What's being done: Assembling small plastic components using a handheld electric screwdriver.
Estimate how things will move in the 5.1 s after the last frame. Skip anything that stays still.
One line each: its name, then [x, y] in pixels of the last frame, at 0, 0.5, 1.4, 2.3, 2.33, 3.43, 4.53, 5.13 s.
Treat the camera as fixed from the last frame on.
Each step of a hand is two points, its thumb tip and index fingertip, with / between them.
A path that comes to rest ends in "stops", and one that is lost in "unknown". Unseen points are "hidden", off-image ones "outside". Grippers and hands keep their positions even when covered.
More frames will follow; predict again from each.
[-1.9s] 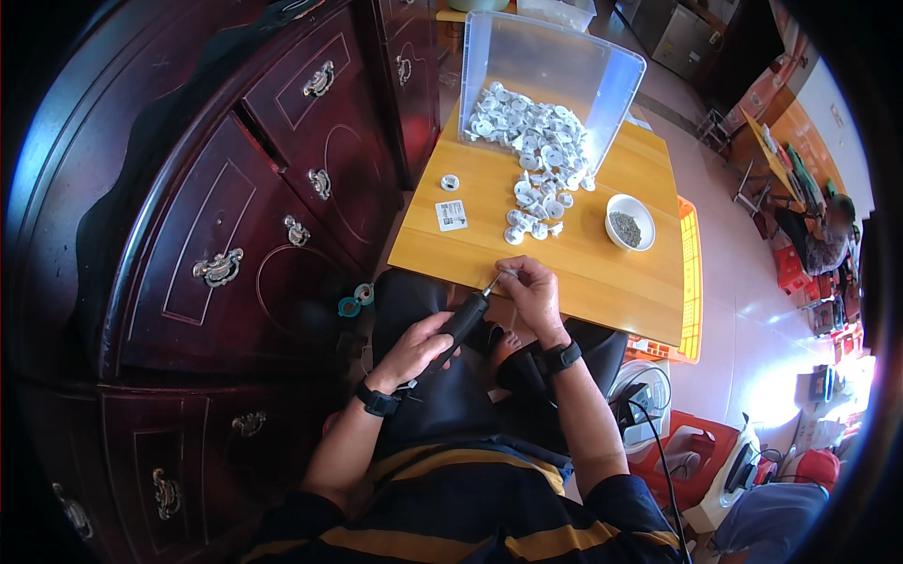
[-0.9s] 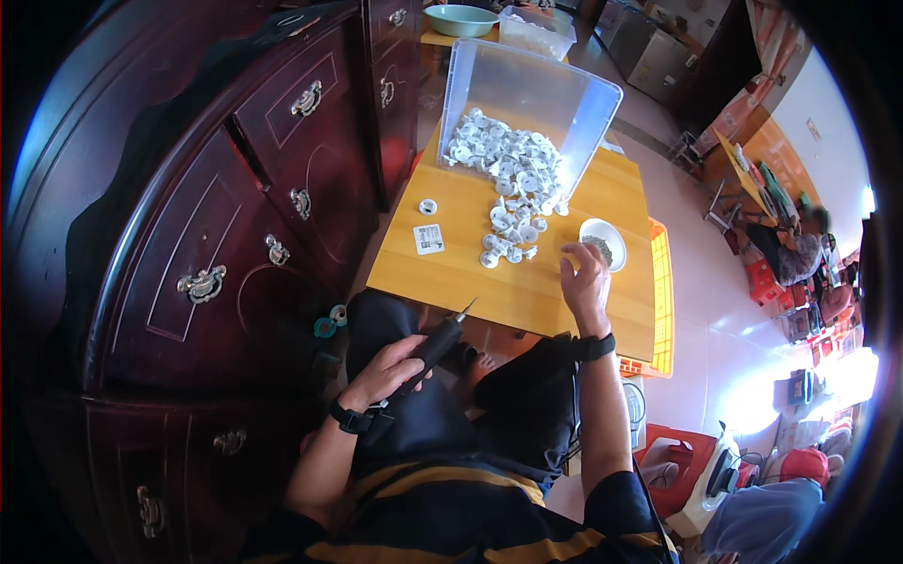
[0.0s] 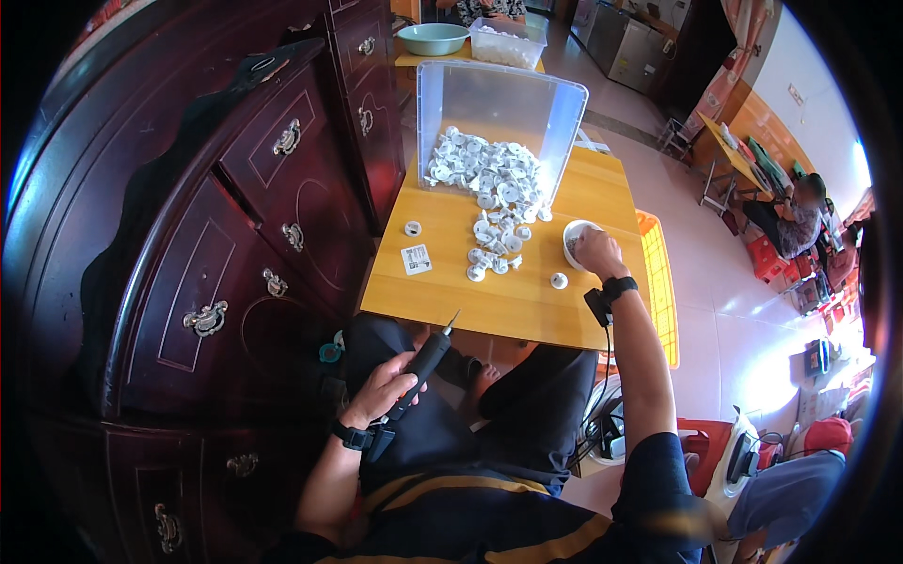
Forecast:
round white plastic component: hidden hidden [517, 260] [519, 252] [518, 252] [481, 301] stops
right hand: [582, 242]/[584, 242] [518, 265]/[515, 265] [470, 303]/[468, 299] [520, 254]/[532, 250] [520, 254]/[531, 250] [477, 304]/[474, 294] [472, 311]/[472, 297] [472, 312]/[470, 299]

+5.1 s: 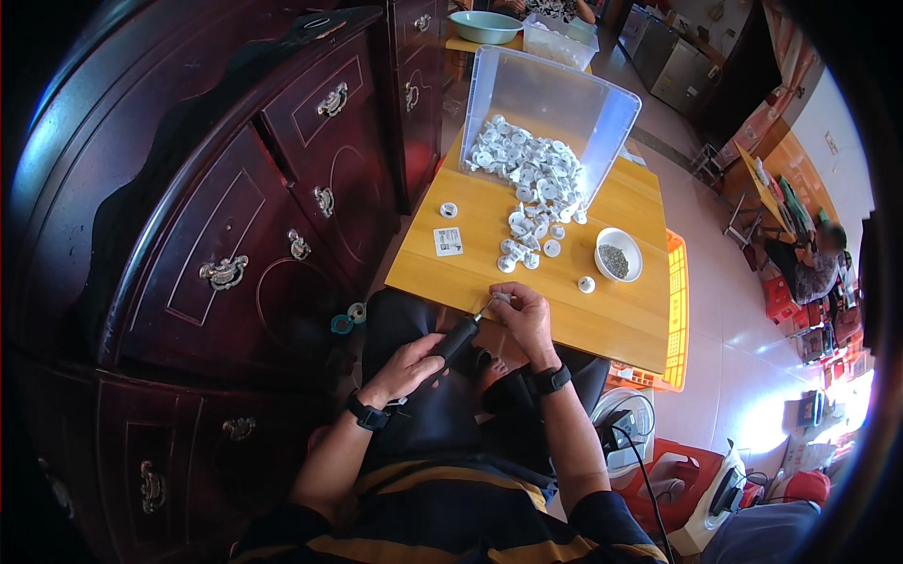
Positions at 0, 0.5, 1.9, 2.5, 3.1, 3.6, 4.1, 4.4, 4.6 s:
black electric screwdriver: [449, 347] [450, 348] [451, 348] [450, 356] [445, 270] [473, 233] [464, 237] [477, 225] [483, 230]
round white plastic component: [501, 299] [502, 299] [502, 300] [513, 293] [591, 302] [615, 300] stops
left hand: [442, 360]/[454, 347] [442, 361]/[456, 347] [444, 361]/[456, 346] [440, 357]/[457, 352] [446, 287]/[438, 259] [472, 249]/[464, 214] [443, 271]/[439, 244] [456, 257]/[454, 233] [465, 260]/[459, 241]
right hand: [493, 302]/[493, 289] [493, 302]/[495, 293] [493, 303]/[495, 293] [500, 294]/[501, 285] [577, 296]/[579, 288] [597, 308]/[618, 287] [628, 296]/[638, 279] [747, 431]/[777, 405] [756, 507]/[780, 473]

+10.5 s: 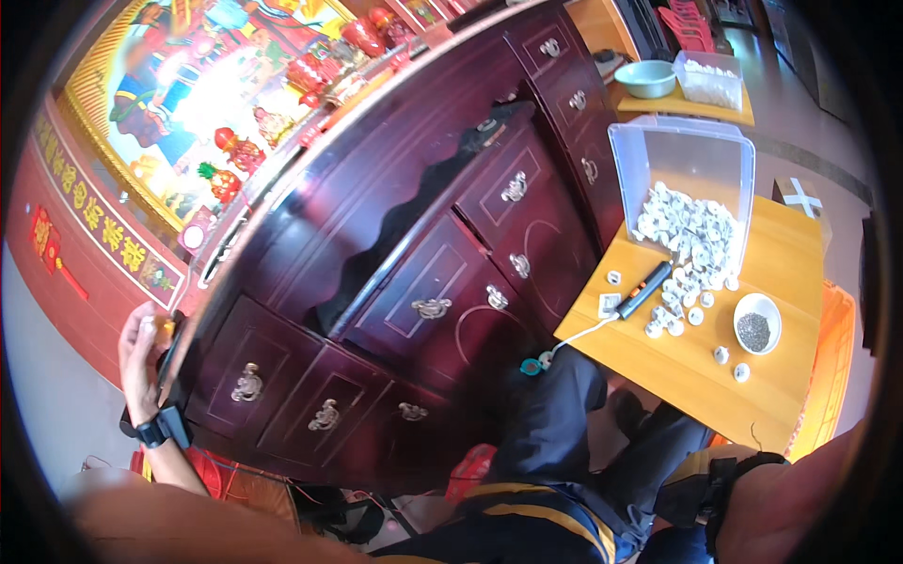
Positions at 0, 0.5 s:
left hand: [149, 317]/[156, 300] [174, 312]/[176, 302]

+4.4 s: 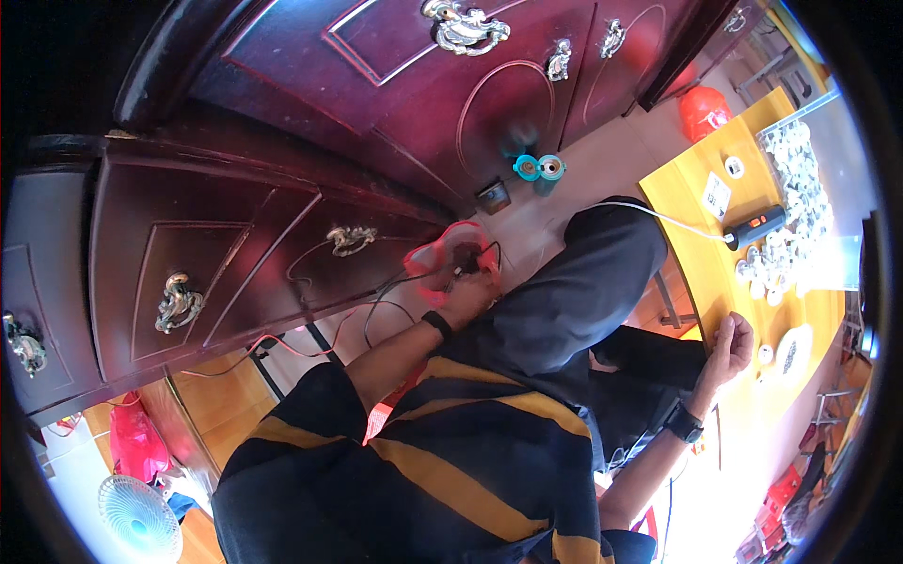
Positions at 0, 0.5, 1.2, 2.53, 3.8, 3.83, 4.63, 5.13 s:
small clear plastic case: hidden hidden hidden [581, 305] [622, 357] [624, 360] [608, 353] [605, 343]
red plastic bag: [451, 262] [472, 272] [451, 276] [459, 275] stops
left hand: [488, 291]/[490, 283] [478, 293]/[482, 288] [460, 286]/[453, 279] [576, 329]/[587, 289] [603, 375]/[624, 352] [602, 379]/[624, 357] [602, 337]/[608, 330] [636, 320]/[635, 317]
right hand: [729, 317]/[729, 313] [735, 323]/[734, 319] [731, 343]/[732, 341] [594, 362]/[623, 319] [639, 340]/[629, 327] [638, 339]/[630, 327] [636, 341]/[636, 322] [629, 333]/[624, 318]

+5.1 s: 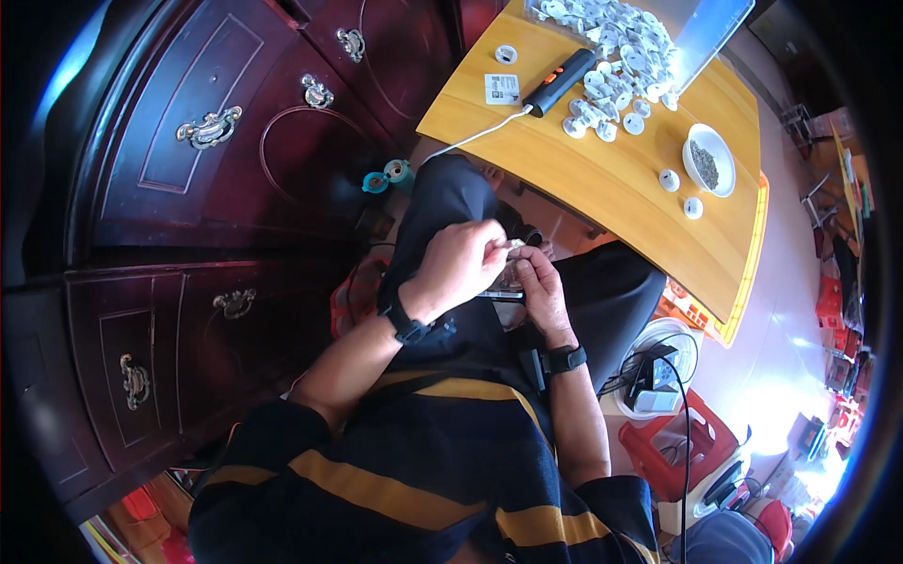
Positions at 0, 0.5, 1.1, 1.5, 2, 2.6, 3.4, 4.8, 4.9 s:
small clear plastic case: [505, 282] [507, 269] [519, 267] [527, 271] hidden hidden hidden hidden hidden
small wrapped screwdriver bit packet: [511, 247] [597, 154] stops
red plastic bag: [356, 299] [356, 299] [356, 299] [356, 299] [374, 291] [372, 297] hidden hidden hidden
left hand: [501, 242]/[496, 240] [512, 276]/[508, 226] [510, 281]/[505, 255] [520, 284]/[512, 267] [371, 295]/[364, 291] [380, 296]/[380, 294] unknown
right hand: [522, 259]/[509, 250] [530, 255]/[518, 243] [537, 262]/[527, 244] [557, 277]/[541, 245] [538, 265]/[526, 248] [529, 273]/[519, 263] [523, 275]/[518, 282] [606, 180]/[612, 173] [608, 165]/[615, 155]

